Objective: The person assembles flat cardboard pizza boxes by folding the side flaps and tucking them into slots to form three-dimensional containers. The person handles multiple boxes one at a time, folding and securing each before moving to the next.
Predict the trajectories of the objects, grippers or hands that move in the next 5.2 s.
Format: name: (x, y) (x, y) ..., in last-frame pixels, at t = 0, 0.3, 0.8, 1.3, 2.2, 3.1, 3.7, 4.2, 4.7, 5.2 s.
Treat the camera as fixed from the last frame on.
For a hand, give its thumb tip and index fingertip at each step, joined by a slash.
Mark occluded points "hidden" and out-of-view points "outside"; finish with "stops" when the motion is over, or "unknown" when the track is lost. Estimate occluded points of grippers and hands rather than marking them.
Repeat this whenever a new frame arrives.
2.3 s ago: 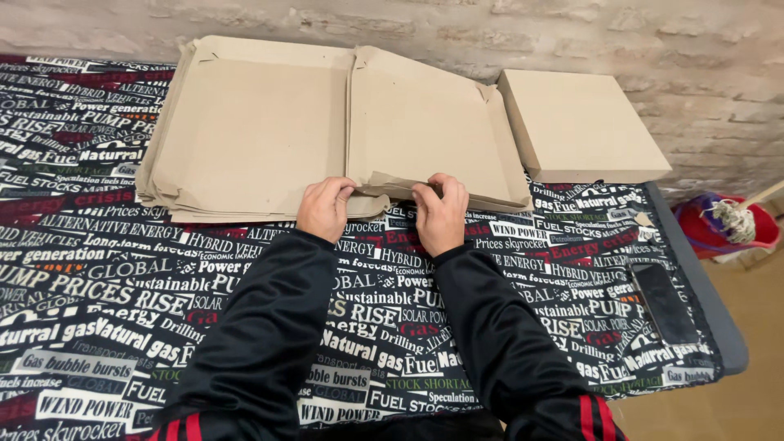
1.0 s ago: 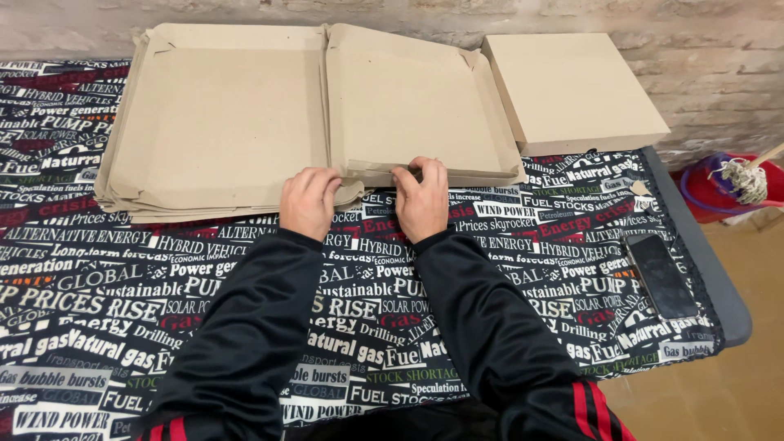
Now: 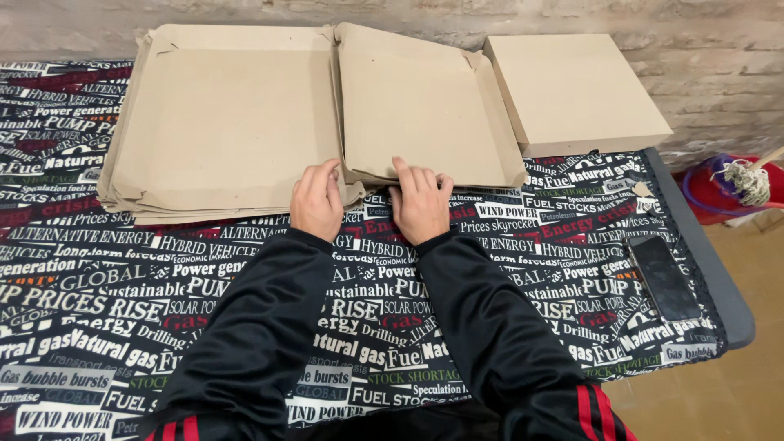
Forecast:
small stack of nested cardboard trays: (424, 110) (416, 120) (331, 119) (358, 112) (390, 112) (395, 114) (395, 113) (398, 114) (397, 115) (389, 118)
single cardboard pizza box tray: (424, 107) (416, 118) (334, 115) (360, 108) (390, 110) (395, 111) (395, 109) (398, 111) (397, 111) (389, 116)
left hand: (332, 176)/(339, 163) (299, 152)/(289, 143) (206, 122)/(209, 132) (260, 146)/(244, 114) (319, 157)/(288, 137) (304, 154)/(300, 136) (316, 172)/(301, 143) (318, 171)/(316, 145) (306, 165)/(305, 144) (296, 148)/(291, 140)
right hand: (392, 188)/(395, 159) (399, 193)/(383, 196) (458, 162)/(446, 149) (389, 203)/(386, 185) (411, 184)/(410, 185) (411, 183)/(409, 186) (410, 180)/(406, 174) (411, 181)/(406, 177) (406, 183)/(404, 178) (399, 196)/(393, 195)

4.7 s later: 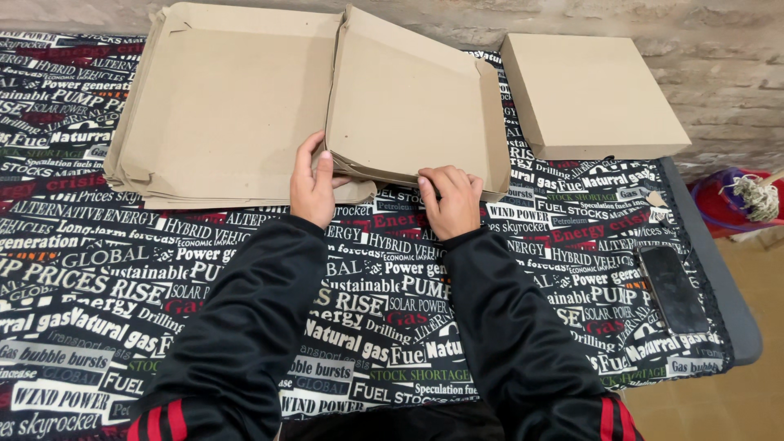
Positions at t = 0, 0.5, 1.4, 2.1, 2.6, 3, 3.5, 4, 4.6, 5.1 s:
small stack of nested cardboard trays: (416, 108) (407, 111) (392, 115) (407, 110) stops
single cardboard pizza box tray: (416, 104) (407, 109) (392, 113) (406, 107) stops
left hand: (320, 154)/(319, 133) (310, 137)/(304, 128) (272, 127)/(272, 112) (303, 134)/(302, 126) (292, 130)/(298, 124) (288, 130)/(298, 119) (286, 133)/(301, 135) stops
right hand: (421, 179)/(419, 173) (412, 192)/(406, 191) (424, 189)/(427, 172) (437, 199)/(436, 196) stops

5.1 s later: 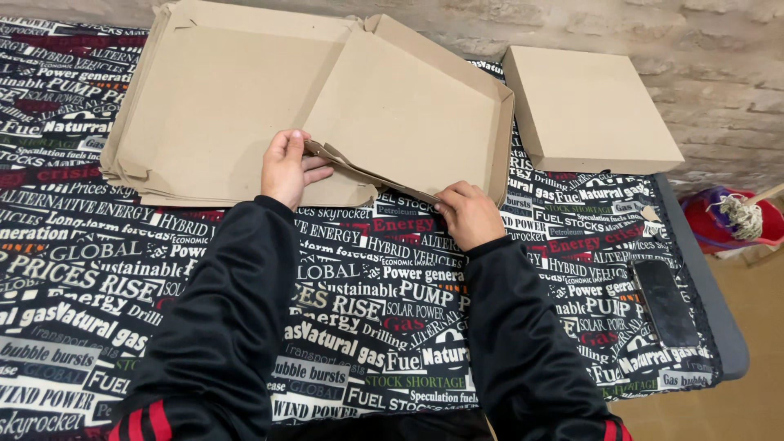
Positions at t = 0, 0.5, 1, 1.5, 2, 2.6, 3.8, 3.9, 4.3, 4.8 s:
left hand: (294, 135)/(307, 136) (317, 137)/(310, 133) (308, 140)/(308, 134) (311, 142)/(315, 126) (326, 145)/(322, 133) (329, 150)/(330, 131) (320, 147)/(325, 130) (316, 144)/(320, 133) (325, 148)/(322, 143) (333, 154)/(324, 147)

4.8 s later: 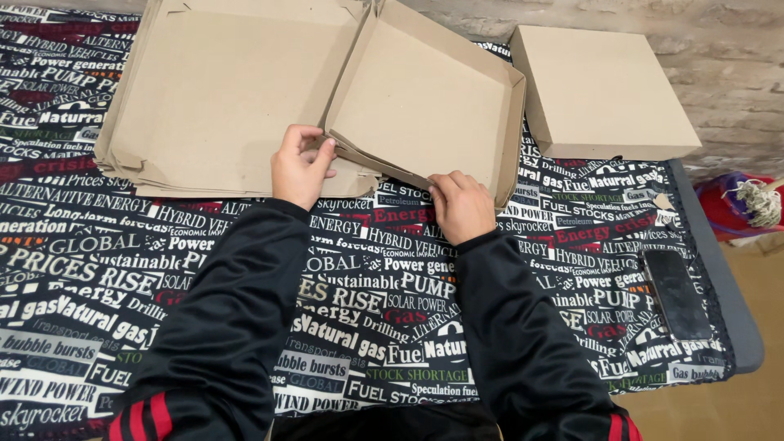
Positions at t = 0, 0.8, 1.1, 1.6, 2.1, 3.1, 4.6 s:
small stack of nested cardboard trays: (428, 100) (422, 107) (423, 107) (425, 109) (426, 109) (426, 106) (376, 126)
single cardboard pizza box tray: (428, 98) (422, 105) (422, 105) (425, 107) (426, 107) (426, 104) (376, 124)
left hand: (330, 142)/(321, 134) (332, 146)/(325, 140) (327, 146)/(326, 142) (330, 147)/(331, 142) (330, 147)/(331, 141) (333, 147)/(330, 140) (272, 108)/(282, 109)
right hand: (432, 190)/(433, 182) (380, 183)/(367, 160) (373, 173)/(359, 156) (371, 165)/(353, 157) (368, 162)/(349, 155) (364, 164)/(350, 157) (368, 228)/(354, 228)

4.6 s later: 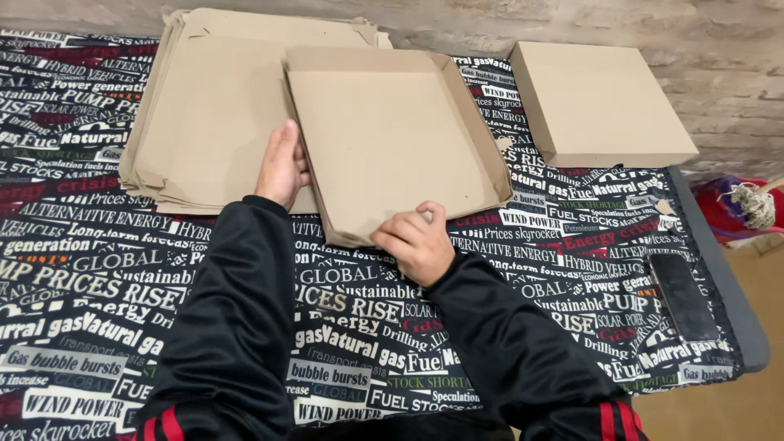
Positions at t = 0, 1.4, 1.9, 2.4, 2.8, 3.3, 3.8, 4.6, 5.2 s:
small stack of nested cardboard trays: (392, 141) (439, 129) (441, 131) (447, 130) stops
single cardboard pizza box tray: (392, 138) (439, 127) (441, 128) (447, 127) stops
left hand: (291, 126)/(299, 126) (336, 158)/(342, 138) (329, 161)/(337, 132) (349, 166)/(350, 152) (358, 168)/(350, 157) (361, 168)/(352, 152) (372, 176)/(363, 148) (368, 175)/(370, 145) (355, 162)/(351, 144)
right hand: (389, 238)/(374, 239) (432, 218)/(434, 189) (442, 210)/(427, 194) (439, 211)/(431, 189) (436, 214)/(431, 191) (434, 216)/(430, 191) (434, 217)/(429, 192) (434, 216)/(430, 192) (449, 205)/(447, 200)

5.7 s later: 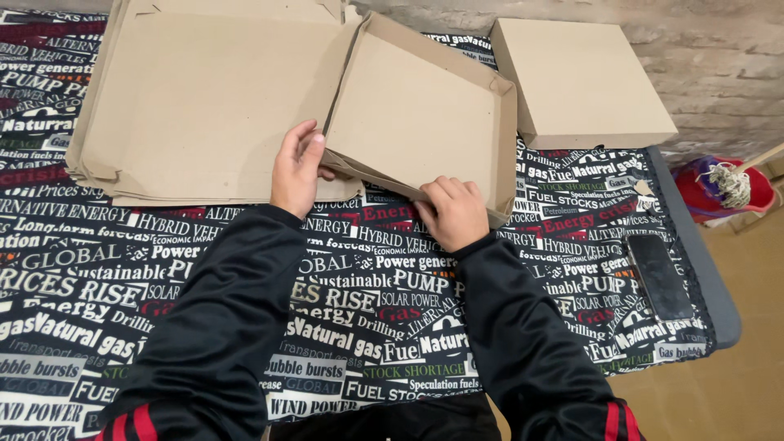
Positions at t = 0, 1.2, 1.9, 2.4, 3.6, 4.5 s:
small stack of nested cardboard trays: (421, 116) (390, 185) (349, 115) stops
single cardboard pizza box tray: (421, 114) (426, 113) (421, 110) (460, 101) (499, 101) (479, 106)
left hand: (317, 137)/(313, 123) (346, 159)/(332, 123) (366, 157)/(328, 132) (403, 189)/(360, 127) (420, 204)/(433, 173) (405, 189)/(408, 153)
right hand: (420, 204)/(422, 193) (444, 181)/(440, 190) (418, 197)/(424, 196) (478, 197)/(479, 191) (489, 178)/(484, 172) (450, 185)/(436, 195)

